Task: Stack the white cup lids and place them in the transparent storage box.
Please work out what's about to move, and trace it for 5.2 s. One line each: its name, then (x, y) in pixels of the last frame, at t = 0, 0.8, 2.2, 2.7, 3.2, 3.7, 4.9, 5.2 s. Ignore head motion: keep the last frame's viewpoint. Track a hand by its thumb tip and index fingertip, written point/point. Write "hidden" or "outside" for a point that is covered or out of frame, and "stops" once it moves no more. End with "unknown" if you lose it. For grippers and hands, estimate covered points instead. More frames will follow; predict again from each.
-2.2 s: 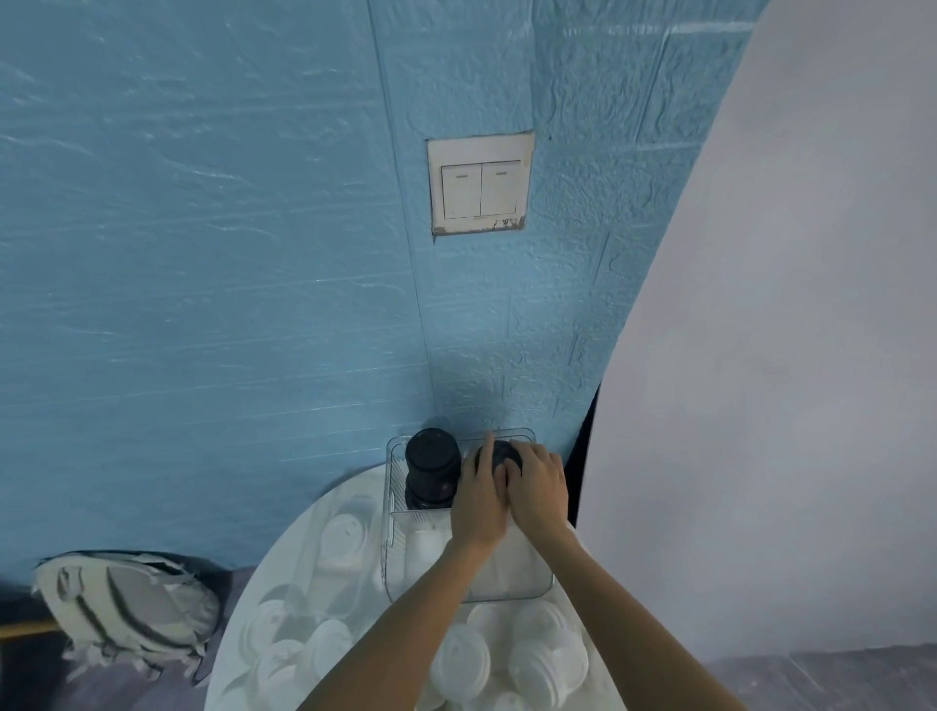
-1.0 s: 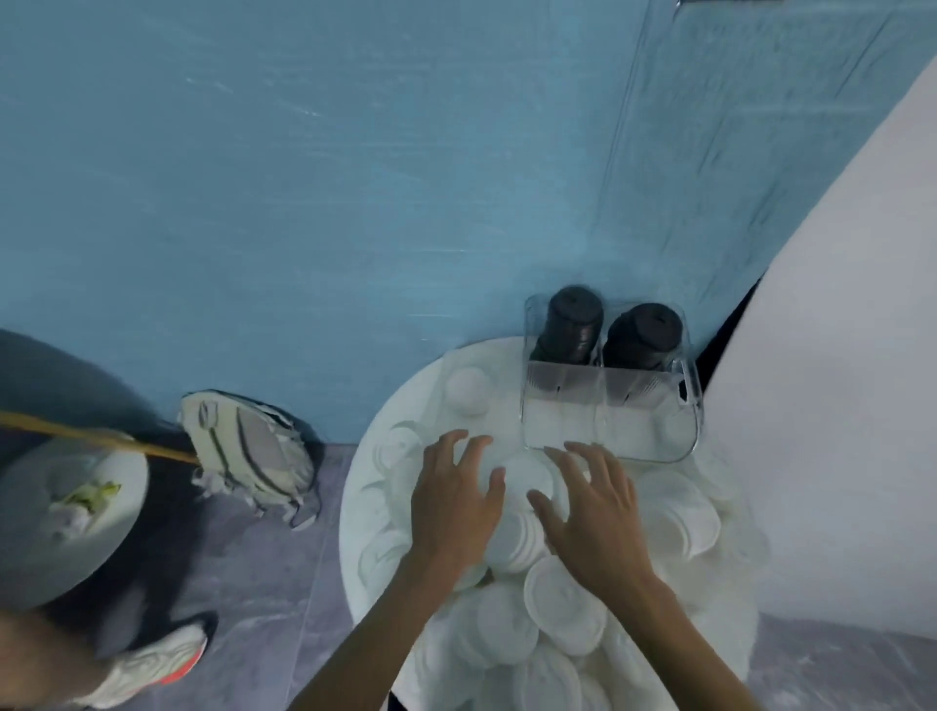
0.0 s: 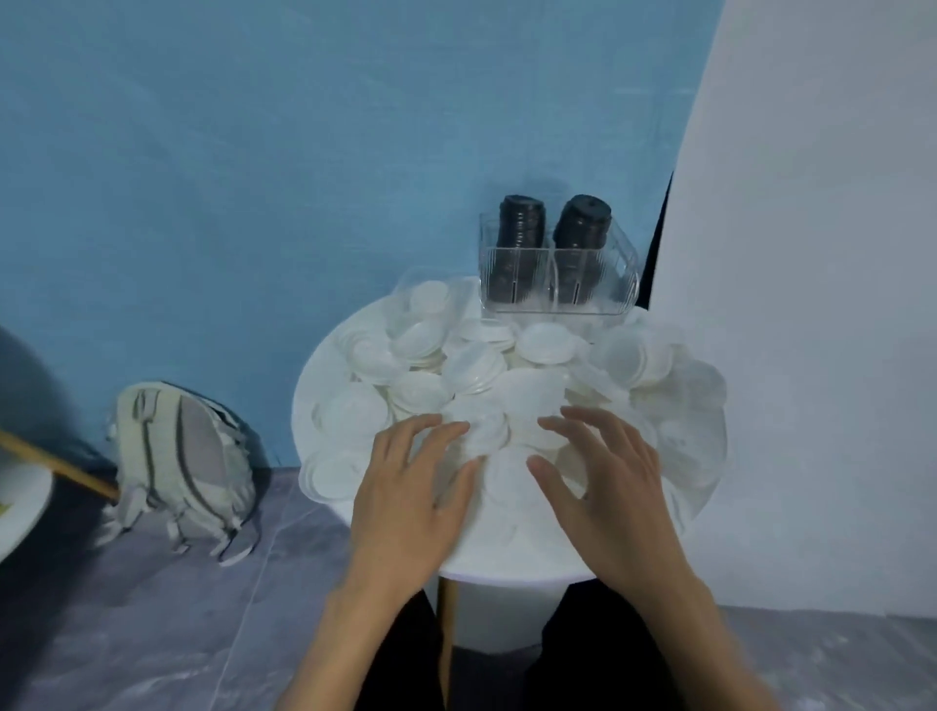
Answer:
stack of white cup lids: (471, 367) (471, 367) (423, 356) (453, 349) (469, 360) (440, 359) (432, 366) (446, 362)
white cup lid: hidden (526, 387) (474, 342) (457, 338) hidden hidden hidden hidden
white cup lid: hidden hidden hidden hidden (474, 309) (474, 309) (462, 321) (442, 346)
left hand: (472, 461)/(465, 425) (505, 360)/(497, 333) (457, 378)/(435, 317) (487, 376)/(442, 288) (500, 386)/(473, 313) (471, 379)/(446, 323) (465, 384)/(427, 316) (489, 387)/(428, 294)
right hand: (534, 460)/(539, 426) (529, 376)/(532, 349) (453, 366)/(464, 325) (440, 374)/(444, 313) (460, 344)/(452, 325) (481, 315)/(488, 305) (446, 341)/(451, 298) (413, 360)/(433, 326)

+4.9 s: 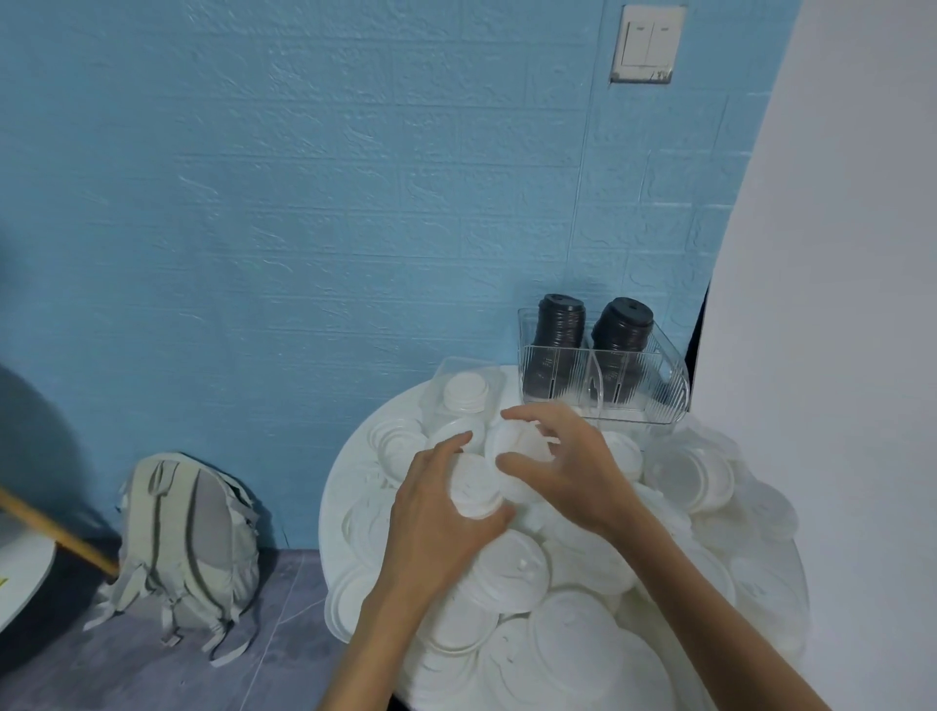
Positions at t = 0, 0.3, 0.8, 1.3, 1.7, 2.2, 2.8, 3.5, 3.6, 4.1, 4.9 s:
stack of white cup lids: (477, 487) (495, 487) (506, 487) (497, 492) (498, 491) (499, 485) (528, 485) (529, 480) (518, 474) (510, 481) (524, 487)
white cup lid: (517, 447) (496, 477) hidden hidden hidden hidden hidden hidden hidden hidden hidden
white cup lid: (581, 522) (581, 522) (581, 522) (581, 522) (576, 521) (540, 452) (531, 477) hidden hidden hidden hidden
white cup lid: hidden hidden hidden hidden hidden (580, 551) (580, 551) (580, 551) (580, 551) (578, 541) (531, 484)
left hand: (513, 512)/(473, 431) (542, 520)/(478, 411) (562, 533)/(518, 447) (541, 524)/(507, 457) (545, 524)/(506, 456) (556, 515)/(502, 431) (585, 526)/(536, 443) (568, 513)/(531, 439) (561, 506)/(520, 436) (550, 512)/(512, 444) (573, 524)/(529, 442)
right hand: (496, 464)/(501, 415) (462, 488)/(482, 446) (473, 508)/(488, 419) (555, 502)/(558, 446) (547, 540)/(551, 488) (534, 455)/(547, 434) (510, 476)/(515, 443) (553, 448)/(555, 432) (573, 456)/(581, 437) (552, 567)/(558, 500) (505, 527)/(501, 459)

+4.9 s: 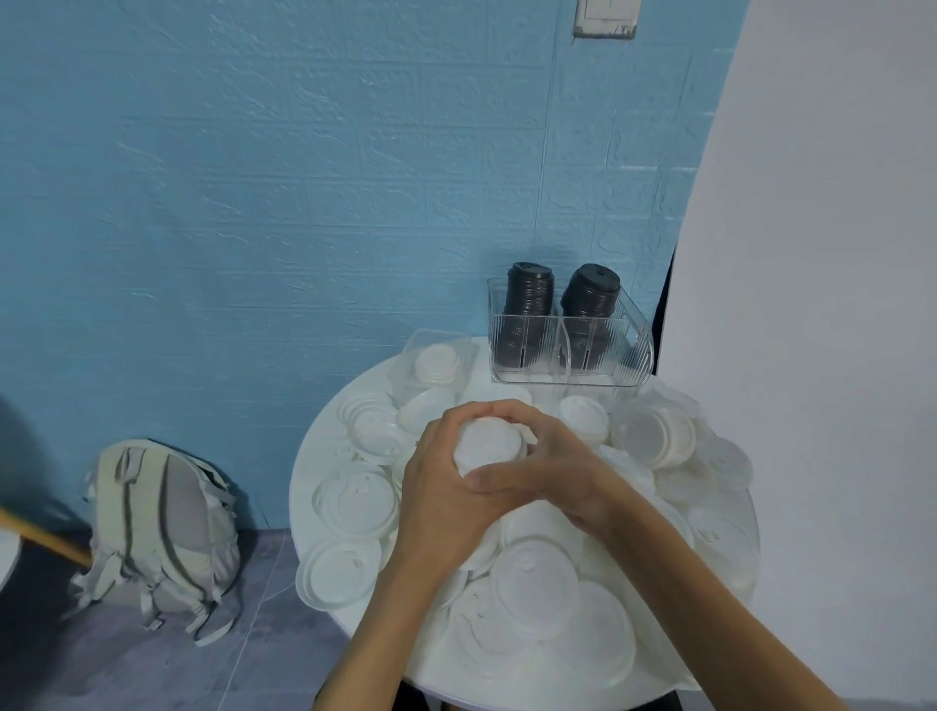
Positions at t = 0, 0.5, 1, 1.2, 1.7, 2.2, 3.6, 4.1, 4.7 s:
stack of white cup lids: (489, 450) (518, 442) (562, 439) (561, 442) (550, 445) (533, 448) (529, 433) (523, 430) (516, 429)
white cup lid: hidden (615, 466) (615, 466) (615, 466) (615, 466) (606, 457) (531, 428) hidden hidden
left hand: (538, 483)/(493, 406) (561, 469)/(527, 408) (606, 466)/(573, 406) (603, 469)/(571, 407) (593, 472)/(558, 410) (580, 472)/(541, 414) (587, 454)/(535, 404) (577, 447)/(522, 402) (562, 439)/(517, 402)
right hand: (471, 490)/(467, 424) (578, 402)/(585, 380) (640, 423)/(654, 412) (604, 450)/(621, 441) (590, 451)/(601, 438) (580, 450)/(580, 424) (537, 428)/(536, 407) (584, 432)/(589, 419) (553, 456)/(568, 438)

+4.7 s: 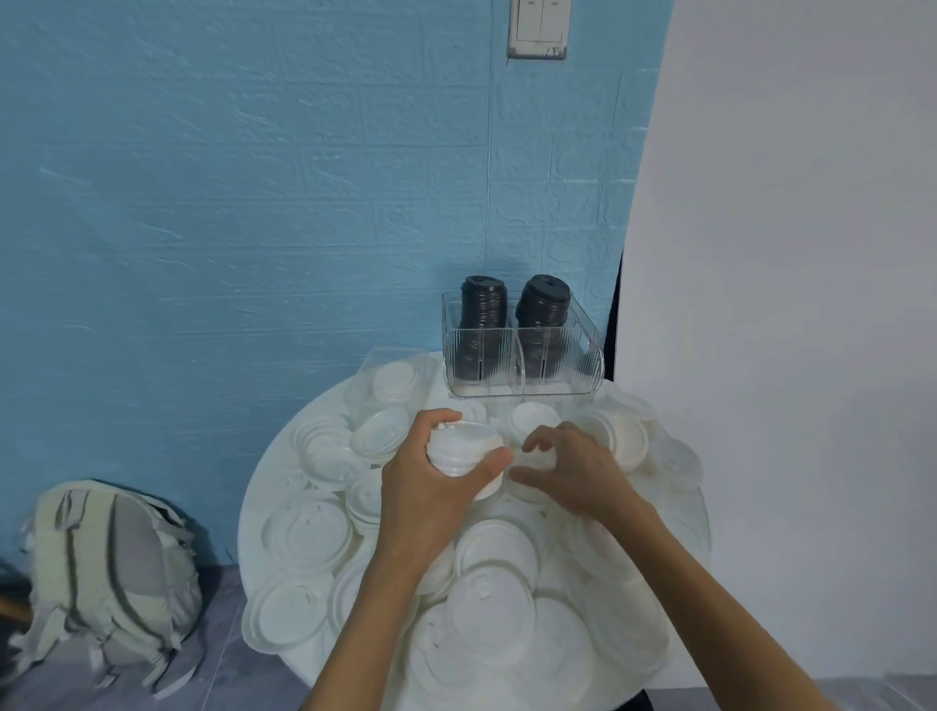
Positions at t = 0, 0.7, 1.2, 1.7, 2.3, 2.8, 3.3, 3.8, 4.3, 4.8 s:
stack of white cup lids: (464, 447) (469, 445) (477, 449) (473, 448) (465, 447) (468, 439) (469, 445) (482, 431) (471, 435) (473, 436)
white cup lid: (534, 468) (475, 438) hidden hidden hidden hidden hidden hidden hidden hidden
white cup lid: (534, 422) hidden hidden (529, 427) (534, 419) (472, 430) hidden hidden hidden hidden
white cup lid: hidden hidden hidden hidden hidden hidden hidden (591, 437) (577, 426) (487, 398)
left hand: (509, 453)/(464, 420) (520, 465)/(463, 397) (522, 465)/(475, 426) (518, 462)/(471, 422) (507, 461)/(463, 422) (516, 457)/(457, 390) (513, 455)/(466, 411) (528, 443)/(478, 400) (517, 447)/(469, 404) (524, 452)/(456, 375)
right hand: (508, 469)/(523, 450) (460, 461)/(462, 432) (498, 433)/(490, 417) (509, 439)/(533, 402) (516, 414)/(547, 372) (463, 430)/(468, 402) (467, 441)/(476, 403) (573, 431)/(596, 407) (560, 419)/(574, 396) (496, 385)/(495, 378)

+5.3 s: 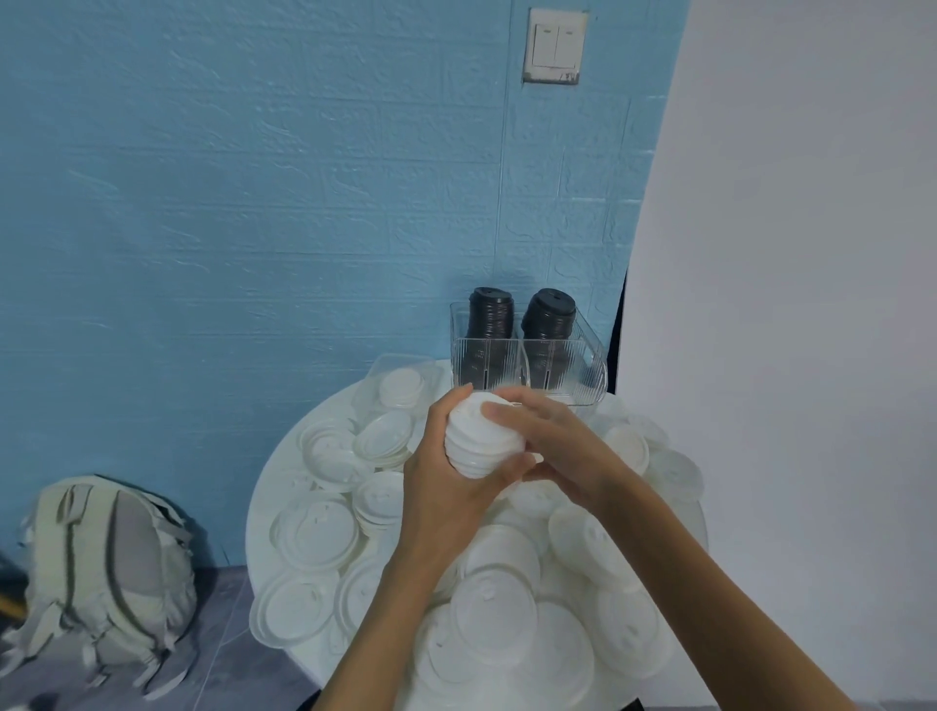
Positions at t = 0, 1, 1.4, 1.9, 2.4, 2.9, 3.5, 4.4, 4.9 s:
white cup lid: hidden (595, 443) (590, 409) (504, 430) (495, 434) hidden hidden hidden hidden
short stack of white cup lids: hidden hidden hidden hidden hidden hidden (591, 434) (586, 429) (532, 379)
left hand: (536, 454)/(474, 385) (532, 456)/(484, 403) (531, 460)/(482, 404) (546, 467)/(477, 375) (532, 470)/(481, 406) (530, 461)/(476, 403) stops
right hand: (487, 406)/(477, 404) (578, 468)/(604, 414) (559, 427)/(578, 377) (478, 453)/(476, 399) (471, 470)/(475, 397) (507, 431)/(496, 390) (569, 449)/(593, 410) (570, 451)/(581, 410) (519, 412)/(528, 357)

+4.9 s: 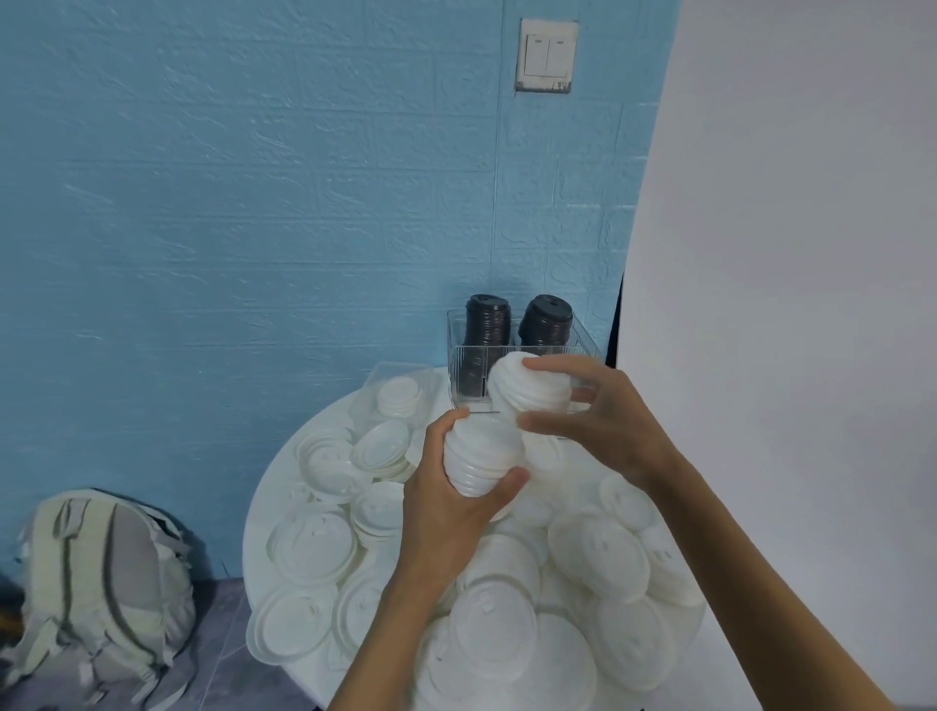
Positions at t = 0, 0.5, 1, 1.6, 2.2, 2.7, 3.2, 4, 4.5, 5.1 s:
stack of white cup lids: (483, 456) (474, 459) (468, 458) (471, 458) (460, 461) (465, 442) (455, 432) (466, 430) (475, 428) (482, 441)
short stack of white cup lids: (529, 387) (491, 412) (497, 398) (520, 393) (524, 436) (472, 417) hidden hidden hidden hidden
left hand: (527, 474)/(470, 413) (521, 471)/(452, 411) (511, 465)/(455, 412) (513, 472)/(459, 411) (498, 470)/(444, 417) (510, 458)/(437, 387) (498, 449)/(434, 395) (440, 409)/(440, 394) (465, 393)/(458, 368) (530, 482)/(471, 402)
right hand: (516, 421)/(524, 365) (482, 449)/(482, 393) (487, 432)/(494, 377) (505, 422)/(515, 372) (504, 460)/(516, 419) (472, 460)/(469, 408) (469, 406)/(454, 377) (489, 404)/(466, 385) (493, 392)/(477, 373) (537, 415)/(528, 402)

